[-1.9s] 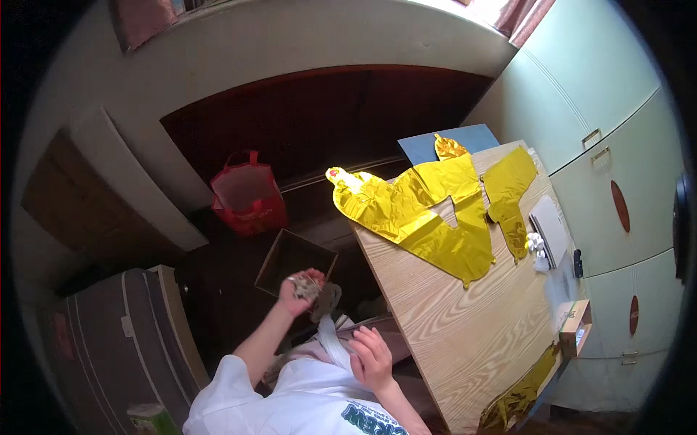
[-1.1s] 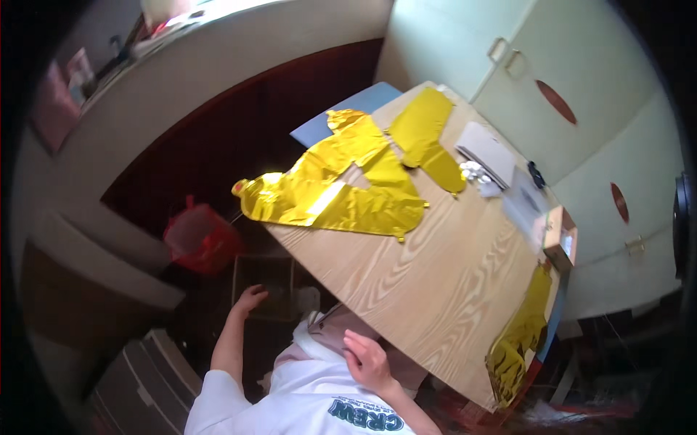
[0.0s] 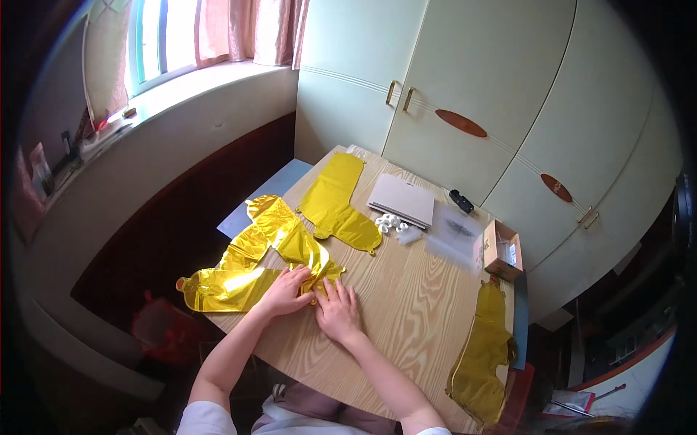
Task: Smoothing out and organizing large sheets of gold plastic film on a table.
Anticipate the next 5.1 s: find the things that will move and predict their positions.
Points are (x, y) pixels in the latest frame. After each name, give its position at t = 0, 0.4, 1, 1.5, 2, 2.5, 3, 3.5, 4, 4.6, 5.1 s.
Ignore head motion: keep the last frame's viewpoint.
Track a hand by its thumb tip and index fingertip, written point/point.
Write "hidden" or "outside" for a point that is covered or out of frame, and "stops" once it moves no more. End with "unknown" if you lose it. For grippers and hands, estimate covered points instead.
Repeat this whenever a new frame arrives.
gold foil letter A balloon: (278, 248) (286, 248) (284, 246) (241, 194) (222, 177) (166, 133) (152, 171) (305, 354) (328, 382) (351, 358) (395, 321)
left hand: (311, 296)/(311, 271) (290, 293)/(298, 266) (290, 302)/(288, 278) (206, 182)/(200, 185) (178, 145)/(171, 149) (120, 123)/(114, 128) (140, 134)/(133, 137) (373, 335)/(380, 295) (373, 354)/(389, 327) (327, 328)/(322, 285) (358, 355)/(363, 320)

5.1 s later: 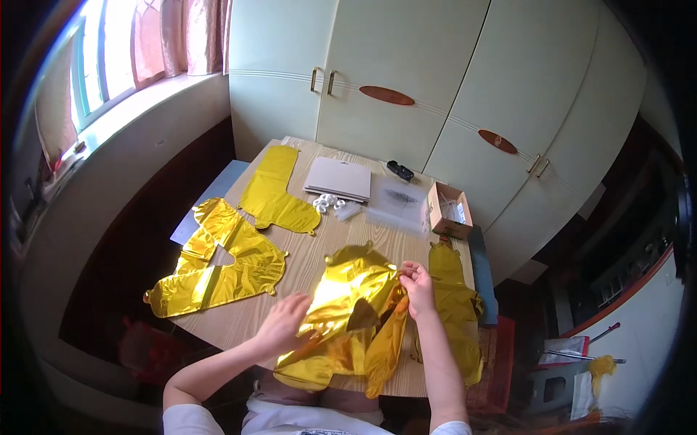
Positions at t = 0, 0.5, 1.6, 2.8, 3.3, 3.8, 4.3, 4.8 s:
gold foil letter A balloon: (348, 296) (342, 283) (285, 324) stops
long gold foil balloon: (455, 310) (455, 310) (455, 310) (478, 295) (511, 255) (375, 299) (347, 307) (356, 315)
left hand: (315, 333)/(312, 298) (325, 346)/(331, 313) (355, 351)/(366, 321) (444, 337)/(452, 312) (439, 318)/(439, 302) (349, 282)/(340, 266) (335, 275)/(334, 245) (345, 308)/(353, 285)
right hand: (400, 276)/(403, 262) (396, 303)/(390, 293) (426, 343)/(431, 320) (510, 282)/(499, 280) (511, 251)/(510, 250) (332, 340)/(340, 339) (318, 356)/(327, 348) (393, 289)/(402, 270)

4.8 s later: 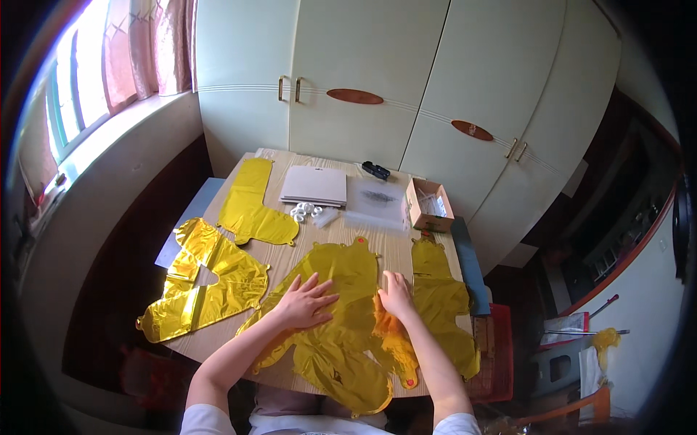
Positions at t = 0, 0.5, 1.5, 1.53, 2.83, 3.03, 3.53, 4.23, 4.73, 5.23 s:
left hand: (330, 316)/(336, 291) (313, 321)/(315, 292) unknown
right hand: (378, 290)/(385, 271) (363, 283)/(371, 272) (371, 268)/(378, 261) (370, 268)/(378, 260) (282, 246)/(281, 234) (278, 243)/(277, 238) (274, 243)/(277, 241) (278, 234)/(275, 232) (276, 233)/(284, 231) (282, 229)/(285, 228)

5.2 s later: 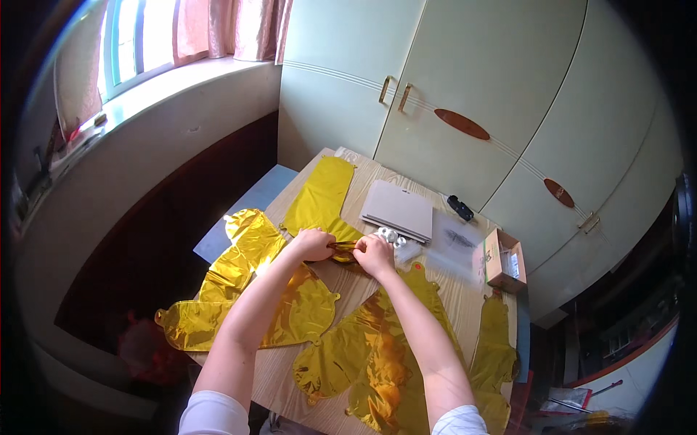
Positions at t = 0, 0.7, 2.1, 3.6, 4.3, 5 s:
gold foil letter L balloon: (319, 209) (320, 209) (325, 152) (383, 368) (401, 373) (404, 366)
left hand: (334, 252)/(330, 248) (334, 239)/(328, 239) (310, 107)/(307, 108) outside/(400, 426) (390, 416)/(401, 395) (399, 377)/(406, 344)

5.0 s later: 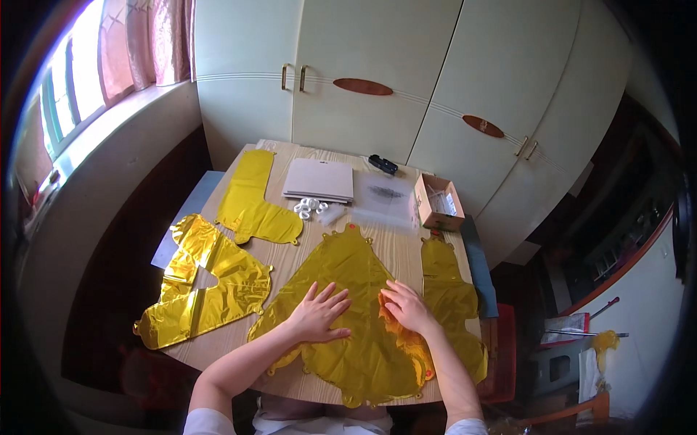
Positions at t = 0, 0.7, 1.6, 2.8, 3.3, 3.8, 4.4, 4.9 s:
left hand: (349, 333)/(349, 300) (347, 333)/(351, 303) (339, 323)/(356, 305) (350, 333)/(359, 304) unknown
right hand: (387, 305)/(383, 293) (381, 294)/(375, 276) (364, 245)/(366, 236) (367, 245)/(363, 237) (359, 247)/(364, 236) (375, 277)/(385, 267) (387, 323)/(388, 315) (376, 317)/(368, 302)

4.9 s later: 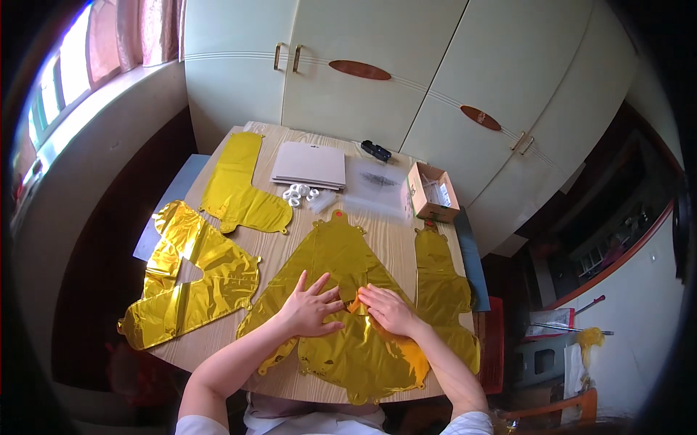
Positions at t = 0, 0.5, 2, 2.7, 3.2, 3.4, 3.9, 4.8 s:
gold foil letter L balloon: (348, 324) (348, 327) (344, 330) (347, 334) (347, 335) (343, 336) stops
left hand: (342, 326)/(341, 301) (342, 327)/(340, 303) (357, 310)/(367, 289) unknown
right hand: (369, 310)/(360, 295) (360, 313)/(358, 276) (401, 368)/(415, 350) (380, 388)/(410, 363) (315, 370)/(322, 347) (368, 363)/(370, 346) (365, 367)/(367, 344) (359, 340)/(361, 335)

